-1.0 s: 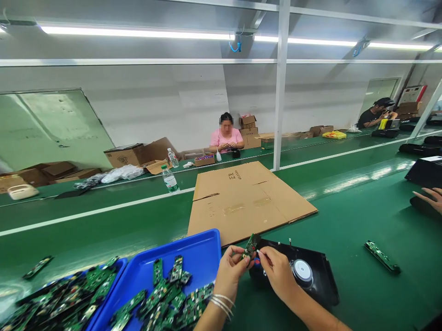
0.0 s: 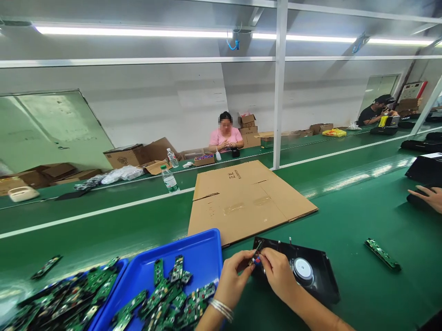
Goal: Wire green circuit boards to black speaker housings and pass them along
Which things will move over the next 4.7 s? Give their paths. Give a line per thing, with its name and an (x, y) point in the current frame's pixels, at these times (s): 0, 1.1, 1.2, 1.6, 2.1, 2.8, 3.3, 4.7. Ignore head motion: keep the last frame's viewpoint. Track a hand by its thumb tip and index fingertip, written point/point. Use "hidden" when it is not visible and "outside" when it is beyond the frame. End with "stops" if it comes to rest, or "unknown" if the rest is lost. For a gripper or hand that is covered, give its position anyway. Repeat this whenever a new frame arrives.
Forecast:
green circuit board: (256, 253) (269, 249) stops
left hand: (255, 265)/(256, 255) (271, 252)/(267, 246) (272, 250)/(268, 245) (272, 248)/(265, 246) (268, 254)/(267, 249) (268, 253)/(271, 249) (270, 253)/(272, 249) (270, 249)/(261, 246)
right hand: (262, 253)/(260, 264) (281, 253)/(278, 256) (281, 253)/(278, 256) (280, 253)/(276, 258) (278, 254)/(278, 262) (278, 255)/(278, 263) (279, 257)/(272, 257) (280, 256)/(276, 262)

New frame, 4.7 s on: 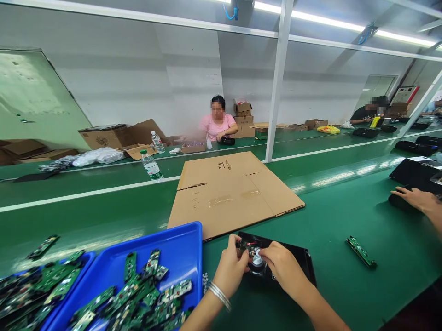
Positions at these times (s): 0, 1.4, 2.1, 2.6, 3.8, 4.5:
green circuit board: (251, 249) (252, 249) (255, 249) (255, 257) (309, 201) hidden
black speaker housing: (278, 260) (278, 260) (278, 260) (278, 260) (331, 212) (374, 233)
left hand: (252, 249)/(243, 244) (249, 253)/(251, 249) (247, 256)/(254, 252) (250, 258)/(256, 257) (214, 245)/(214, 238) (209, 247)/(210, 243)
right hand: (262, 255)/(258, 261) (260, 254)/(259, 264) (261, 252)/(260, 253) (259, 261)/(251, 255) (319, 219)/(327, 204) (322, 208)/(324, 201)

